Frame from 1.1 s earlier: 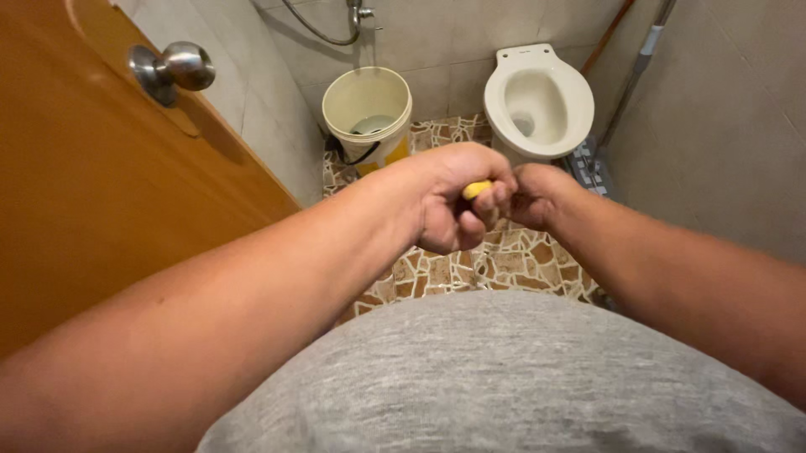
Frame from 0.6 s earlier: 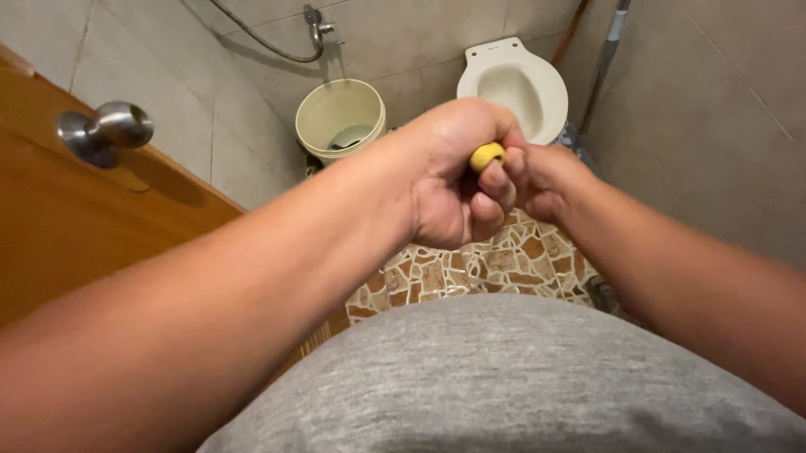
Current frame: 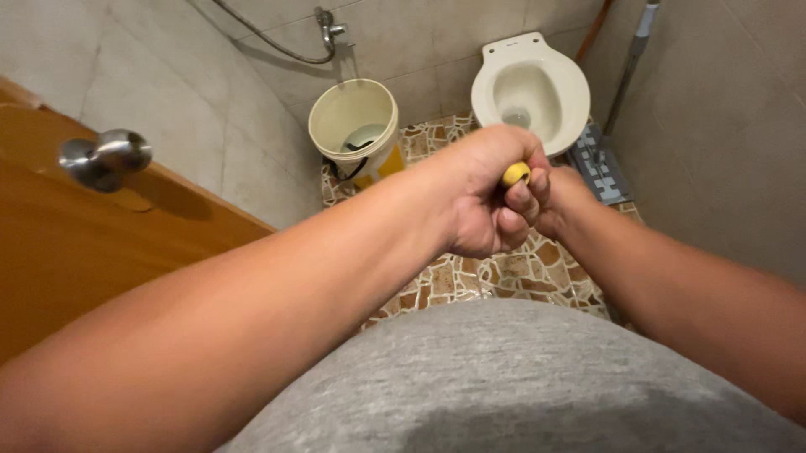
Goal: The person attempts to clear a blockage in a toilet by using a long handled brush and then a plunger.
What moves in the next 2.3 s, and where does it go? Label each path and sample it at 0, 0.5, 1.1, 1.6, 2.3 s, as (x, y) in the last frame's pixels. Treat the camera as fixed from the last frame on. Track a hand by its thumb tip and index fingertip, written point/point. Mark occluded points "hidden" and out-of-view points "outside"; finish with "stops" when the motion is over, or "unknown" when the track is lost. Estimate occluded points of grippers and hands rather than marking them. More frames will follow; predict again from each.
long-handled brush with yellow tip: (515, 175) (530, 171) (504, 191) (466, 182) (483, 188)
left hand: (551, 167)/(539, 165) (551, 164)/(538, 168) (544, 179)/(530, 185) (494, 180)/(482, 187) (514, 186)/(495, 190)
right hand: (521, 157)/(504, 166) (538, 156)/(519, 168) (517, 162)/(507, 177) (495, 164)/(488, 166) (499, 166)/(493, 177)

